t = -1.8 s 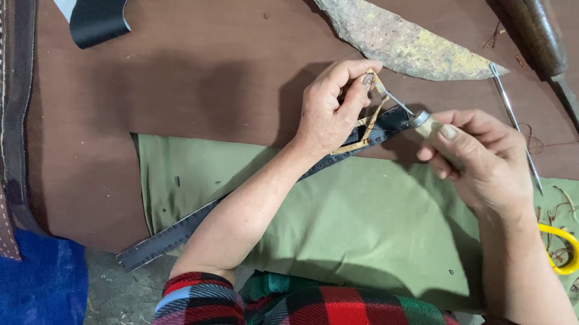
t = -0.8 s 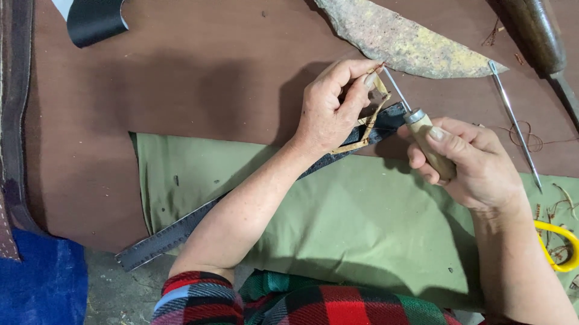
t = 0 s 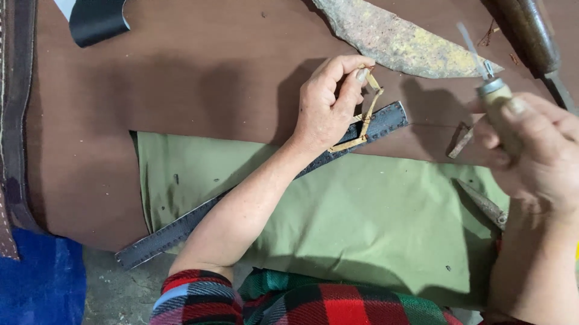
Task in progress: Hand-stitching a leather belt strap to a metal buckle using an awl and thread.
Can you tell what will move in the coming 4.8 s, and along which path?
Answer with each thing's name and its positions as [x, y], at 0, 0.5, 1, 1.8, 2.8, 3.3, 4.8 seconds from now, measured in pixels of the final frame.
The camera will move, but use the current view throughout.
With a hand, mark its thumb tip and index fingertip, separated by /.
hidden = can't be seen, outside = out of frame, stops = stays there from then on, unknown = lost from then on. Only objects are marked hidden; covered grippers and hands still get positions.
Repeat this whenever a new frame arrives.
wooden-handled awl: [494, 92] [422, 120] [415, 122] [418, 122] [418, 123] [421, 122] [423, 120]
thin brown thread: [371, 70] [371, 69] [375, 72] [378, 73] [377, 75] [382, 78] [385, 83]
left hand: [360, 74]/[370, 65] [362, 76]/[373, 64] [365, 78]/[378, 64] [365, 78]/[378, 64] [365, 79]/[379, 67] [366, 80]/[379, 67] [369, 82]/[384, 68]
right hand: [505, 106]/[492, 116] [432, 135]/[423, 136] [423, 136]/[416, 138] [426, 134]/[421, 145] [427, 136]/[422, 145] [431, 135]/[426, 144] [430, 134]/[425, 129]

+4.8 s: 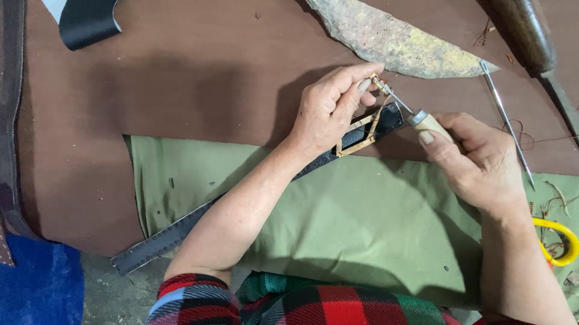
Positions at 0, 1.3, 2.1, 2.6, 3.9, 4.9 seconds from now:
wooden-handled awl: [421, 120] [431, 119] [433, 123] [432, 124] stops
gold rectangular buckle: [362, 118] [357, 127] [358, 127] [356, 132] [355, 132] [347, 139]
thin brown thread: [382, 84] [380, 91] [387, 93] [385, 97] [386, 90] [381, 97]
left hand: [365, 83]/[380, 68] [365, 91]/[374, 86] [364, 88]/[374, 85] [366, 92]/[376, 92] [373, 97]/[386, 86] [371, 101]/[382, 96]
right hand: [427, 135]/[423, 130] [433, 136]/[446, 107] [453, 129]/[431, 137] [451, 130]/[435, 141] [452, 126]/[430, 140] [441, 134]/[425, 131]

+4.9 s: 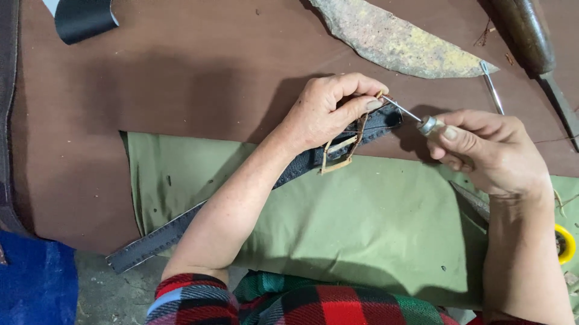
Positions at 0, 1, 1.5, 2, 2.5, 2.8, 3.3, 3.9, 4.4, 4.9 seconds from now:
wooden-handled awl: [430, 126] [431, 128] [430, 123] [434, 121] [432, 121] [431, 121] [431, 121] [438, 120] stops
left hand: [373, 100]/[384, 95] [368, 93]/[373, 97] [361, 92]/[363, 96] [361, 87]/[361, 92] [369, 88]/[373, 92] [363, 89]/[367, 95] [356, 96]/[362, 97] [367, 91]/[375, 87] [368, 90]/[377, 89] [367, 92]/[373, 95]
right hand: [443, 134]/[426, 131] [443, 133]/[428, 129] [445, 134]/[432, 122] [450, 130]/[439, 119] [449, 130]/[436, 121] [446, 131]/[434, 120] [444, 139]/[438, 118] [458, 129]/[445, 119] stops

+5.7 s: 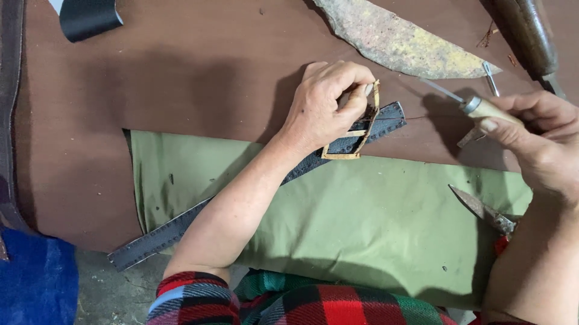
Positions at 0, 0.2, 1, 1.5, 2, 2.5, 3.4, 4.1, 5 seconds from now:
wooden-handled awl: [476, 107] [487, 108] [486, 95] stops
gold rectangular buckle: [351, 127] [349, 127] [352, 119] [355, 115] [353, 121] [354, 121] [357, 127] [353, 122] [352, 124]
thin brown thread: [374, 87] [372, 86] [376, 75] [375, 71] [374, 75] [373, 75] [370, 77] [373, 74] [368, 77]
left hand: [357, 85]/[363, 96] [351, 87]/[362, 91] [364, 74]/[374, 74] [365, 70]/[371, 60] [367, 70]/[373, 58] [362, 70]/[368, 60] [358, 78]/[360, 75] [367, 74]/[369, 60] [355, 75]/[359, 72]
right hand: [484, 125]/[494, 104] [508, 124]/[495, 105] [378, 91]/[375, 85] [385, 79]/[380, 80] [381, 83]/[375, 87] [380, 82]/[375, 85] [381, 82]/[373, 84] [383, 80]/[372, 82] [379, 85]/[372, 83]

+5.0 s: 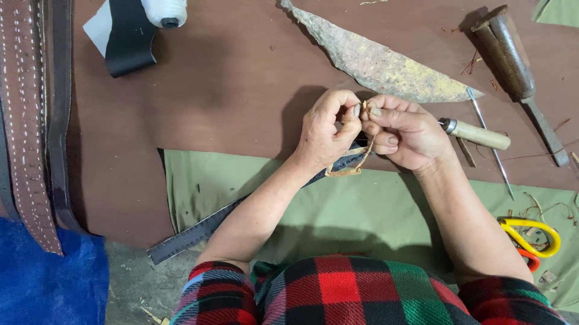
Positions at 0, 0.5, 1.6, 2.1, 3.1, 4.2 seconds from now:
thin brown thread: [364, 106] [371, 101] [361, 101] [369, 105] [349, 105] [356, 113]
left hand: [353, 104]/[355, 103] [357, 104]/[358, 85] [341, 98]/[345, 86] [354, 103]/[364, 89] [339, 94]/[346, 84] [334, 91]/[348, 80]
right hand: [373, 112]/[368, 110] [374, 109]/[367, 108] [375, 113]/[367, 112] [374, 116]/[368, 112] [363, 119]/[361, 121] [367, 119]/[363, 118]

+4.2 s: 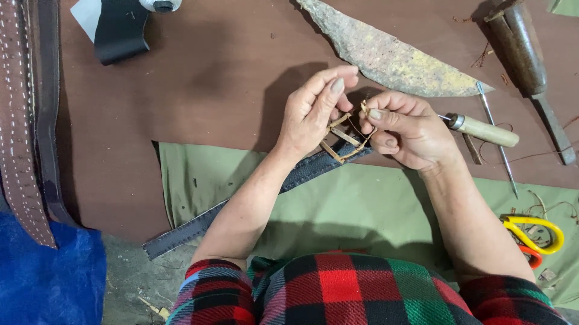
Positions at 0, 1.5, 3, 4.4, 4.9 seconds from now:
thin brown thread: [360, 107] [374, 101] [345, 105] [353, 107] [349, 104]
left hand: [339, 84]/[353, 72] [361, 108]/[367, 95] [326, 99]/[327, 100] [343, 110]/[355, 101] [337, 99]/[343, 100]

